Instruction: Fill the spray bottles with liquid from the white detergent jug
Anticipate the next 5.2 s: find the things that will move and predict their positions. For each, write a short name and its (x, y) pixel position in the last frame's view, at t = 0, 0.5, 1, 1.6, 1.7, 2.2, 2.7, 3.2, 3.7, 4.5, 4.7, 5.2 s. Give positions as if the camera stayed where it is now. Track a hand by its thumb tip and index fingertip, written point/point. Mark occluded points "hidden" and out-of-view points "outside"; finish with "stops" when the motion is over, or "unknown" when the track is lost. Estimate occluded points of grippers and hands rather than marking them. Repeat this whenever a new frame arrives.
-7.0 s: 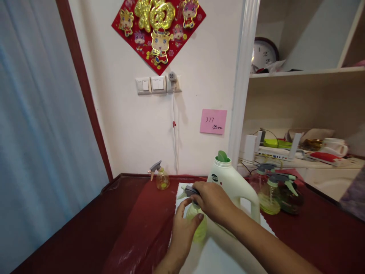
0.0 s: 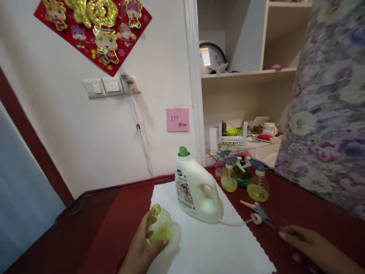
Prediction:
white detergent jug with green spout: (196, 190) (196, 190) (193, 182) (206, 206) (207, 206) (208, 204) (207, 199) (208, 196) (208, 195) (209, 192) stops
left hand: (165, 233)/(153, 210) (165, 230)/(154, 211) (166, 238)/(157, 212) stops
right hand: (277, 229)/(280, 236) (212, 189)/(215, 175) (191, 169)/(198, 159) (197, 204)/(196, 187) (198, 209)/(196, 190) (192, 215)/(187, 199) (190, 214)/(182, 202) (192, 210)/(180, 203) (196, 208)/(180, 203) (202, 207)/(181, 202) (204, 207)/(183, 202) (208, 208)/(182, 203)

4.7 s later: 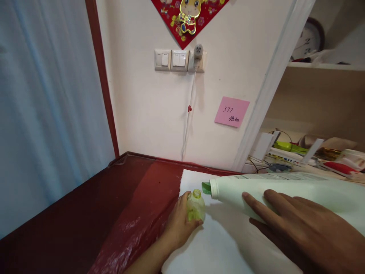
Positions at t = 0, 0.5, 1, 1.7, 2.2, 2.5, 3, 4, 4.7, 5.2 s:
white detergent jug with green spout: (286, 202) (288, 202) (290, 201) (291, 200) (291, 199) (291, 198) (291, 198) (292, 196) (291, 194) (289, 196)
right hand: (278, 216)/(246, 198) (287, 220)/(248, 199) (290, 220)/(249, 198) (294, 218)/(251, 199) (291, 217)/(249, 199) (292, 216)/(250, 199) (290, 217)/(250, 200) (289, 216)/(250, 201) (283, 217)/(247, 201) (278, 217)/(243, 201)

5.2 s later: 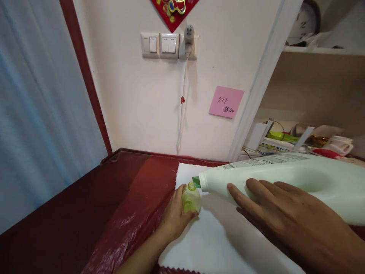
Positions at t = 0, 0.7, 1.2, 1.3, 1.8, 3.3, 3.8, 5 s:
gray and pink spray head with tube: hidden (304, 232) (304, 232) (304, 232) (306, 227) (291, 225) (272, 165) (190, 173)
white detergent jug with green spout: (277, 183) (253, 177) (224, 170) stops
left hand: (194, 212)/(186, 186) (192, 208)/(182, 185) (191, 205)/(180, 183) (191, 204)/(181, 183) (192, 201)/(180, 181) (192, 201)/(181, 181) (193, 209)/(183, 185) (193, 213)/(184, 185)
right hand: (266, 204)/(233, 191) (250, 166)/(254, 153) (235, 162)/(238, 157) (237, 163)/(239, 157) (312, 225)/(301, 215) (293, 237)/(291, 230) (251, 174)/(267, 157) (194, 175)/(192, 172)

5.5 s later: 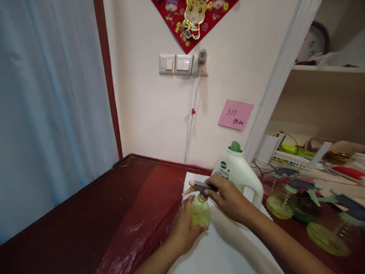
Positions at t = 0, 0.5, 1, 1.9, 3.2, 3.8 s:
right hand: (207, 190)/(207, 194) (206, 190)/(206, 194) (206, 190)/(205, 195) (202, 188)/(204, 188) (202, 187)/(204, 186) (202, 186)/(204, 184)

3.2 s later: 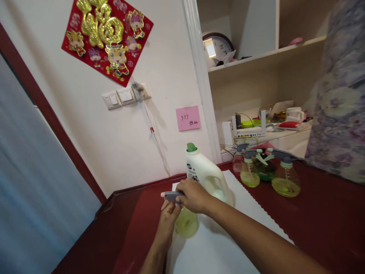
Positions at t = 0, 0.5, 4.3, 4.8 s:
translucent yellow spray bottle body: (186, 221) (188, 224) (268, 208) (268, 208)
gray and pink spray head with tube: (173, 196) (174, 197) (265, 179) (265, 179)

